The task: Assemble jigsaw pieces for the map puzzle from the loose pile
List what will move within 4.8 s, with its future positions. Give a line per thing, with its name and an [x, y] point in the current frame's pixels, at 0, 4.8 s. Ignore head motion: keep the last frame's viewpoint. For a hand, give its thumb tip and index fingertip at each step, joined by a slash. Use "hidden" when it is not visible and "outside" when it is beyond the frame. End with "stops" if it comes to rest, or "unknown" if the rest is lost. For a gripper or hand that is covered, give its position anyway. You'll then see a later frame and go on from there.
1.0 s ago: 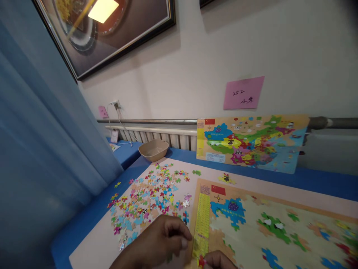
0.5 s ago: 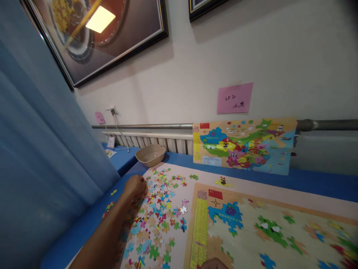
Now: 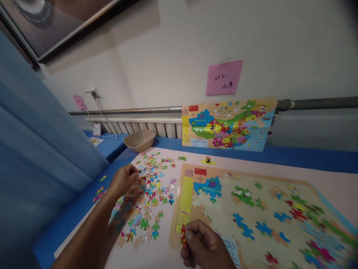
red multicolored jigsaw piece: [183, 235] [187, 220]
right hand: [180, 224]/[184, 237] [184, 217]/[186, 213]

